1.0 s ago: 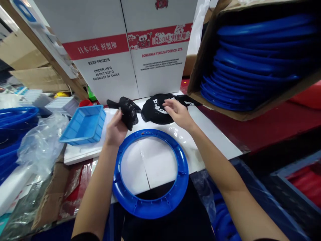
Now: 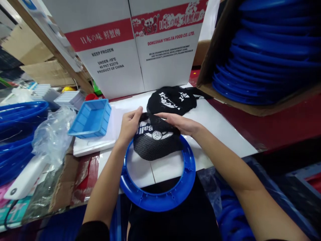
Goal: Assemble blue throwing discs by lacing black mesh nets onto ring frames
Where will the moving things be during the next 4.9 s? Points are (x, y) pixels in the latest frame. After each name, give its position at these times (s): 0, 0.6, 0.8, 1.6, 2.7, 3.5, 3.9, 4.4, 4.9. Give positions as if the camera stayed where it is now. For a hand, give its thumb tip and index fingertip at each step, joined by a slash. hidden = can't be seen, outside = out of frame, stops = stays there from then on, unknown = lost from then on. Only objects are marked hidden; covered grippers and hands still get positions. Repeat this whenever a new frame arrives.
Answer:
blue plastic ring frame: (157, 169) (157, 169) (157, 169) (158, 164) (157, 165) (153, 158) (154, 158) stops
black mesh net with logo: (156, 137) (176, 155) (171, 151) (154, 157) (155, 158) (150, 153) (151, 152) stops
left hand: (145, 108)/(145, 120) (161, 143)/(162, 118) (161, 142)/(164, 123) (140, 149)/(137, 144) (150, 159)/(158, 139) (147, 137)/(144, 132) (144, 130)/(147, 131) (142, 130)/(148, 129) (141, 133)/(150, 127)
right hand: (163, 121)/(152, 118) (162, 134)/(163, 139) (167, 143)/(154, 130) (148, 128)/(144, 121) (163, 137)/(159, 136) (158, 133)/(153, 130) (156, 129)/(155, 130) (157, 127)/(155, 129) (156, 127)/(153, 128)

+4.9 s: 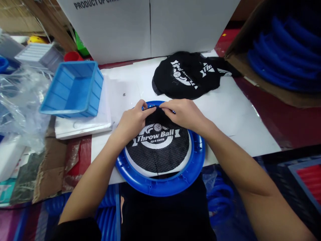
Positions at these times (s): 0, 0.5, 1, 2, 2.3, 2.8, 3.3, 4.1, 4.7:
blue plastic ring frame: (160, 149) (160, 148) (160, 146) (158, 143) (157, 141) (156, 139) (156, 137) stops
left hand: (143, 115)/(155, 108) (144, 115)/(155, 107) (144, 113)/(153, 107) (151, 168)/(156, 164) (153, 168)/(157, 163) (154, 173)/(163, 170) (154, 176)/(163, 177) (154, 177)/(166, 177) (141, 189)/(145, 189)
right hand: (164, 109)/(158, 111) (167, 110)/(160, 110) (168, 111)/(162, 111) (167, 170)/(167, 160) (166, 164)/(159, 159) (173, 166)/(162, 166) (175, 176)/(166, 182) (176, 177)/(167, 181) (176, 177)/(169, 178)

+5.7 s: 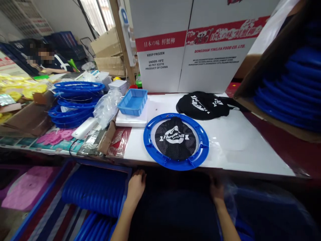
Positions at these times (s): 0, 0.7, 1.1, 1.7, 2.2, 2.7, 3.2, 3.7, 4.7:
blue plastic ring frame: (176, 141) (176, 141) (179, 146) (188, 160) (184, 156) (184, 157) (185, 158) (178, 163) (171, 165)
black mesh net with logo: (175, 139) (175, 139) (176, 142) (183, 155) (179, 149) (179, 151) (180, 152) (174, 156) (171, 160)
left hand: (144, 174)/(145, 175) (149, 148)/(151, 149) (165, 143)/(161, 139) (164, 142)/(162, 140) (156, 137)/(157, 137) (155, 136)/(156, 138) (154, 136)/(155, 139) (147, 147)/(147, 152) (176, 134)/(175, 135)
right hand: (211, 174)/(210, 179) (214, 181)/(214, 177) (185, 131)/(185, 134) (164, 137)/(164, 140) (163, 133)/(158, 135) (160, 132)/(158, 135) (157, 133)/(158, 135) (184, 138)/(189, 139) (180, 138)/(179, 136)

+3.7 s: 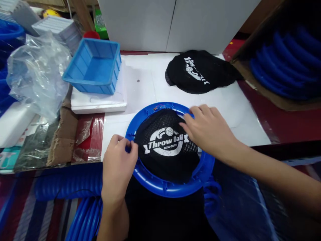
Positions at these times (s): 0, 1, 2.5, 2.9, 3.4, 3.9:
blue plastic ring frame: (170, 149) (161, 152) (162, 152) (166, 150) (167, 151) (170, 151)
left hand: (132, 142)/(133, 150) (168, 118)/(166, 118) (164, 110)/(169, 110) (163, 116)/(162, 114) (160, 126)/(155, 115) (151, 112)/(152, 114)
right hand: (180, 123)/(185, 123) (174, 123)/(172, 120) (176, 107)/(178, 110) (183, 108)/(185, 110) (172, 121)/(165, 114) (176, 110)/(177, 112)

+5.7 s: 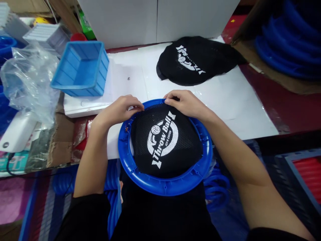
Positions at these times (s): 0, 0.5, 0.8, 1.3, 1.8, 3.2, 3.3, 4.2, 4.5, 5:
blue plastic ring frame: (165, 147) (165, 146) (165, 146) (166, 147) (165, 146) (162, 145) (161, 147) (164, 141) stops
black mesh net with logo: (165, 141) (165, 139) (165, 140) (165, 140) (165, 139) (163, 139) (161, 141) (159, 136) stops
left hand: (140, 110)/(144, 113) (141, 109)/(144, 112) (141, 108)/(146, 110) (150, 106)/(150, 109) (150, 104)/(149, 107) (150, 108)/(150, 108) (150, 108)/(147, 109) (143, 109)/(132, 116) (144, 103)/(145, 105) (144, 102)/(143, 106)
right hand: (164, 101)/(166, 105) (165, 103)/(167, 106) (167, 103)/(168, 107) (157, 107)/(157, 108) (157, 102)/(157, 105) (167, 110)/(161, 106) (164, 110)/(157, 106) (169, 114)/(167, 112) (168, 114)/(170, 113) (174, 112)/(179, 110)

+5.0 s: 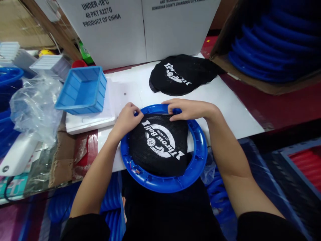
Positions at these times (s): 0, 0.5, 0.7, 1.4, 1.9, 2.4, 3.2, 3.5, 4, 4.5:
left hand: (142, 113)/(141, 117) (149, 126)/(149, 123) (145, 119)/(145, 121) (141, 118)/(143, 119) (141, 118)/(141, 118) (142, 117)/(142, 118) (147, 115)/(146, 116) (147, 113)/(147, 112) (146, 112)/(150, 113) (145, 112)/(151, 114)
right hand: (170, 121)/(174, 118) (165, 122)/(167, 119) (168, 119)/(169, 119) (169, 114)/(170, 115) (169, 112)/(168, 115) (169, 110)/(168, 114) (169, 111)/(169, 114) (164, 109)/(162, 112) (162, 108)/(161, 110) (163, 108)/(161, 109)

